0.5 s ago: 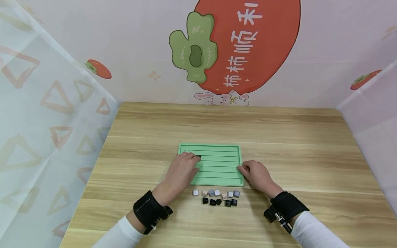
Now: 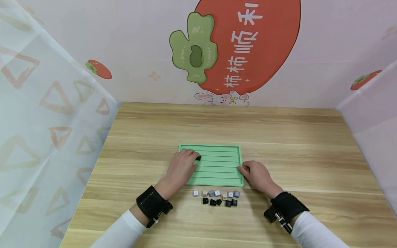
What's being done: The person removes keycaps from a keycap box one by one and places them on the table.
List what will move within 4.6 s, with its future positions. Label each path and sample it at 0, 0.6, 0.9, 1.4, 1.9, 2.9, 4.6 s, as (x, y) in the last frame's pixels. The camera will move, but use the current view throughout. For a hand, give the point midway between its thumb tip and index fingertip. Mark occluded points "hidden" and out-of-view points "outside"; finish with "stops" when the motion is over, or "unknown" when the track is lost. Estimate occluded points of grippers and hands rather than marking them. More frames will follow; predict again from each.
black keycap: (198, 158) (199, 158) (199, 158) (199, 158) (198, 157) (197, 164) (195, 180)
left hand: (195, 161) (195, 158) (195, 159) (195, 160) (195, 159) (194, 167) (193, 183)

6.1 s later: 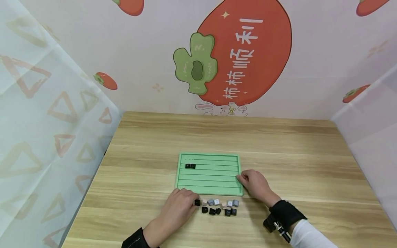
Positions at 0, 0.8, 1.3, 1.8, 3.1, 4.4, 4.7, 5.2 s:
left hand: (195, 205) (195, 210) (195, 212) (196, 212) (196, 202) (195, 182) (195, 181) (195, 174)

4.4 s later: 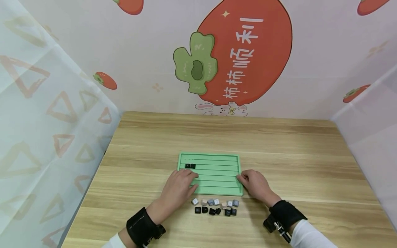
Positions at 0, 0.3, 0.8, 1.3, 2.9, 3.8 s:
left hand: (195, 182) (195, 181) (195, 173) (195, 168) stops

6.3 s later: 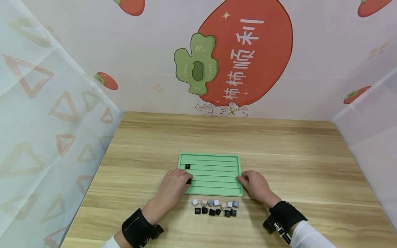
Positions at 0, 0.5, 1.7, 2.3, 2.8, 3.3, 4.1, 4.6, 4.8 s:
black keycap: (189, 181) (190, 187) (188, 199) (187, 205) (189, 208) stops
left hand: (188, 183) (189, 190) (188, 203) (186, 208) (187, 212) (190, 213) (192, 201) (192, 190) (192, 188)

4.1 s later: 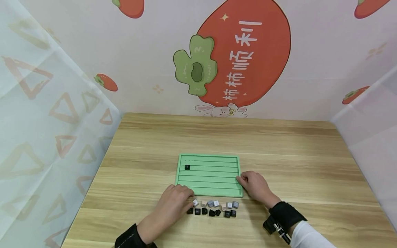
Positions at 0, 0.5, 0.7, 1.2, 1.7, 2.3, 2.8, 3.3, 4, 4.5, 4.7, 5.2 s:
left hand: (192, 201) (191, 191) (192, 189) (191, 185) (187, 179) (186, 175) (187, 170) (185, 169) (185, 169) (185, 171) (185, 171) (184, 174)

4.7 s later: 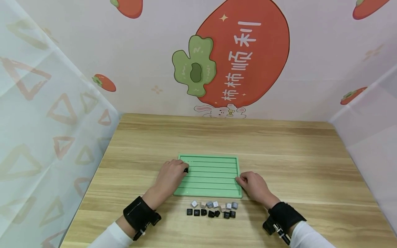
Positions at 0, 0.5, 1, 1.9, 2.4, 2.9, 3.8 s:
black keycap: (186, 170) (184, 172) (183, 176) (183, 182) (182, 187) (182, 194) (181, 206)
left hand: (185, 172) (183, 175) (182, 178) (181, 184) (180, 189) (181, 197) (179, 208)

